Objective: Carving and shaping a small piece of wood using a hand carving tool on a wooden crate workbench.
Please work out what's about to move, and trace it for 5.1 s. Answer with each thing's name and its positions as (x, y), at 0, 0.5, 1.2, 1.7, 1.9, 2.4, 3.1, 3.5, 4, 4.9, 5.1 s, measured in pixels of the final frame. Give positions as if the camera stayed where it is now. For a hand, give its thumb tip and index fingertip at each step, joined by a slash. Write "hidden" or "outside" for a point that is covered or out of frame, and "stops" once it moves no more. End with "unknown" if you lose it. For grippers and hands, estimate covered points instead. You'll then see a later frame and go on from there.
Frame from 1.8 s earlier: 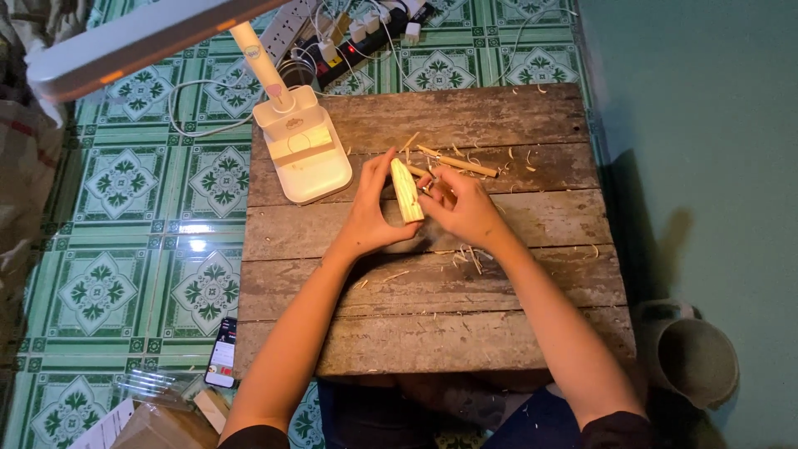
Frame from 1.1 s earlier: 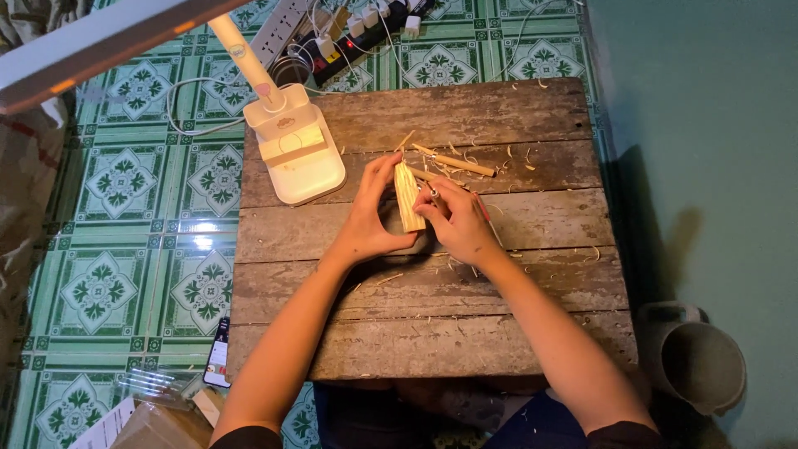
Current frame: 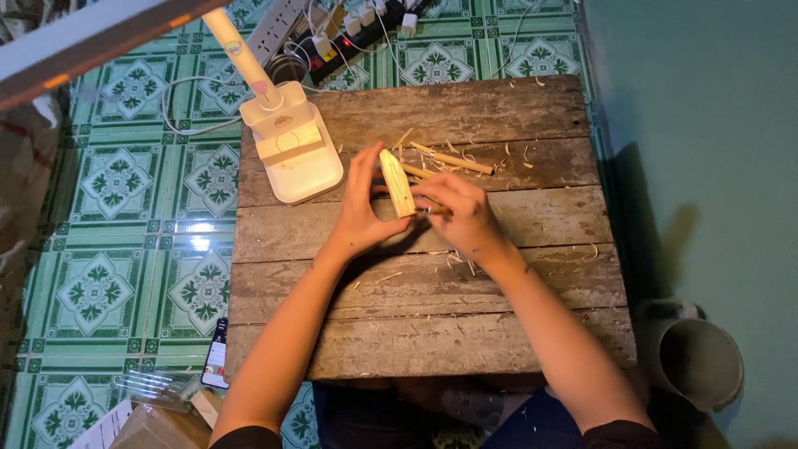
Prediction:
small pale wood block: (397, 183) (400, 184) (405, 192) (414, 202) (410, 198) (404, 188) (405, 187) (402, 198) (397, 198) (394, 190) (392, 189)
thin red pen: (434, 210) (416, 217) (421, 208) (435, 185) (452, 183) (457, 187) (454, 182) hidden hidden hidden hidden
left hand: (416, 216)/(384, 140) (417, 224)/(390, 142) (423, 226)/(398, 151) (422, 235)/(411, 162) (424, 231)/(408, 157) (418, 223)/(396, 149) (423, 223)/(398, 148) (421, 232)/(405, 159) (409, 235)/(405, 157) (370, 210)/(388, 151) (367, 202)/(388, 159)
right hand: (419, 201)/(413, 192) (413, 200)/(412, 198) (420, 200)/(415, 201) (435, 186)/(428, 185) (444, 178)/(445, 173) (447, 184)/(450, 180) (449, 188)/(448, 176) (440, 184)/(444, 170) (436, 187)/(439, 174) (445, 184)/(428, 167) (444, 179)/(435, 165)

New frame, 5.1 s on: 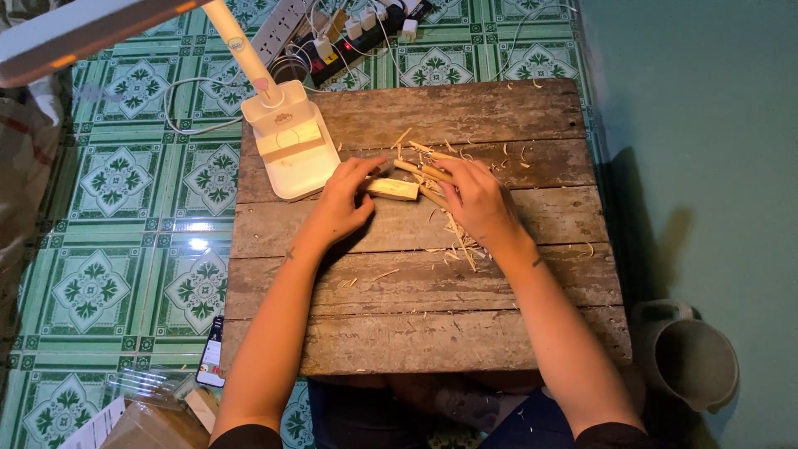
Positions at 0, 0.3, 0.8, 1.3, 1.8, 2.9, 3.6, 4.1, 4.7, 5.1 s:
small pale wood block: (390, 188) (394, 193) (402, 206) (403, 205) (399, 202) (404, 201) (404, 199) (404, 202) (403, 199) (389, 189)
wooden-handled carving tool: (441, 175) (449, 173) (452, 177) (414, 171) (402, 170) (417, 170) (428, 182) (439, 188) (445, 186) (436, 194)
left hand: (365, 201)/(386, 159) (374, 203)/(387, 184) (383, 211)/(390, 185) (388, 211)/(386, 196) (391, 212)/(386, 195) (391, 211)/(390, 191) (393, 210)/(388, 189) (393, 211)/(391, 191) (395, 208)/(395, 178) (406, 199)/(398, 166)
right hand: (441, 178)/(432, 164) (437, 174)/(436, 167) (433, 180)/(445, 173) (413, 142)/(412, 154) (403, 118)/(422, 164) (437, 119)/(450, 168) (437, 140)/(456, 184) (451, 149)/(464, 191) (452, 152)/(464, 191) (462, 143)/(464, 185)

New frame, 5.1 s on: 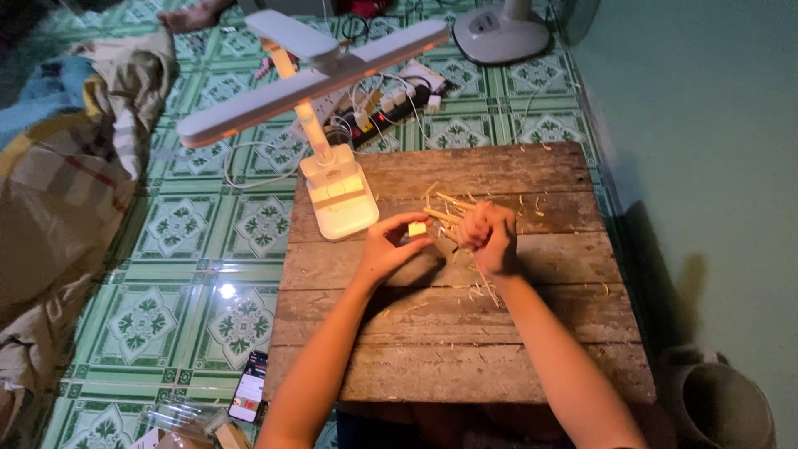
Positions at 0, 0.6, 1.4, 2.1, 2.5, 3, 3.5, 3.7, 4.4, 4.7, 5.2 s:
wooden-handled carving tool: (465, 239) (453, 218) (445, 220) (445, 217) (445, 220) (450, 224) (491, 205) (499, 201) (471, 219) (464, 216) (464, 216)
left hand: (437, 245)/(430, 216) (441, 248)/(436, 220) (437, 245)/(432, 214) (434, 244)/(432, 224) (432, 242)/(431, 225) (433, 243)/(432, 224) (433, 242)/(431, 224) (434, 242)/(432, 224) (420, 228)/(418, 213) stops
right hand: (488, 196)/(490, 232) (470, 164)/(476, 206) (455, 164)/(466, 209) (460, 160)/(469, 206) (453, 168)/(466, 212) (465, 186)/(473, 226) (549, 154)/(531, 195) (497, 185)/(487, 190) (471, 225)/(471, 216) (458, 240)/(467, 239) (456, 246)/(465, 241)

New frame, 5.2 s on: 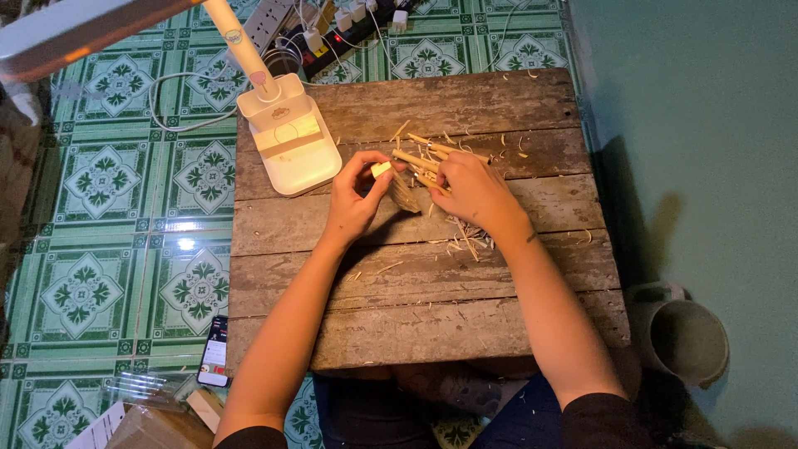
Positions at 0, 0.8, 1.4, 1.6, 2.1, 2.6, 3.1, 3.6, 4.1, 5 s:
small pale wood block: (395, 185) (409, 198) (416, 206) stops
wooden-handled carving tool: (436, 187) (446, 150) (444, 160) (440, 164) (437, 168) (450, 153) (425, 148) (359, 109) (350, 95) (409, 172)
left hand: (392, 174)/(390, 162) (395, 179)/(395, 170) (401, 189)/(397, 180) (401, 190)/(397, 182) (400, 190)/(397, 182) (401, 189)/(407, 181) (385, 169)/(379, 156) (333, 86)/(331, 73) (338, 81)/(331, 72) (392, 162)/(387, 148)
right hand: (437, 191)/(447, 185) (443, 149)/(445, 144) (444, 142)/(439, 156) (439, 145)/(436, 160) (433, 151)/(432, 166) (461, 130)/(451, 144) (439, 141)/(431, 141) (374, 133)/(364, 119) (370, 133)/(356, 123) (423, 192)/(414, 175)

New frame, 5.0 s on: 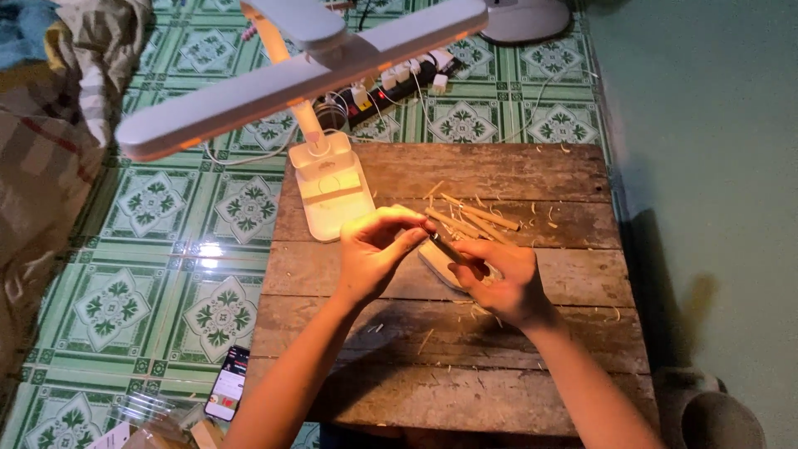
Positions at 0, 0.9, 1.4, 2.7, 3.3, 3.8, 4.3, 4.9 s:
wooden-handled carving tool: (453, 253) (450, 257) (448, 253) (500, 252) (470, 238) (473, 224) (459, 247) (465, 237)
left hand: (430, 232)/(426, 218) (426, 244)/(421, 234) (420, 235)/(412, 227) (436, 273)/(440, 237) (435, 277)/(436, 249) stops
right hand: (457, 263)/(450, 246) (463, 274)/(460, 256) (461, 266)/(457, 252) (511, 215)/(502, 232) (460, 208)/(474, 234) (483, 176)/(492, 231) (443, 219)/(463, 267) (476, 205)/(471, 235)

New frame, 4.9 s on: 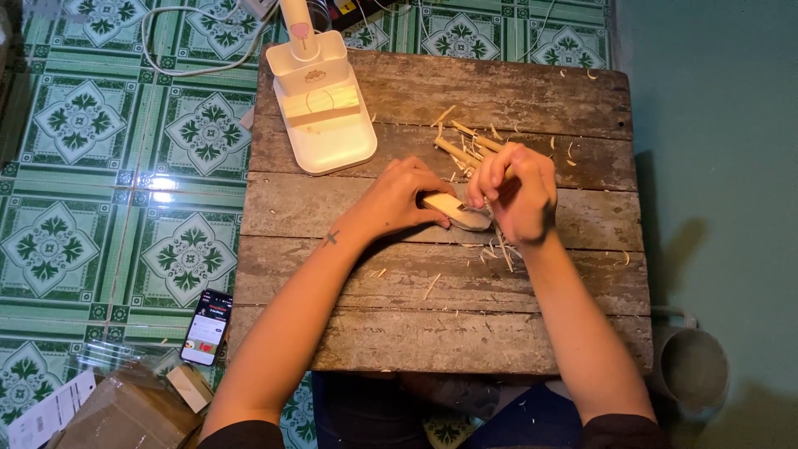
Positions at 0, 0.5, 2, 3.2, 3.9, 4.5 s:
wooden-handled carving tool: (493, 187) (500, 178) (461, 250) (457, 255) stops
right hand: (511, 150)/(498, 185) (540, 133)/(519, 180) (425, 284)/(449, 287) stops

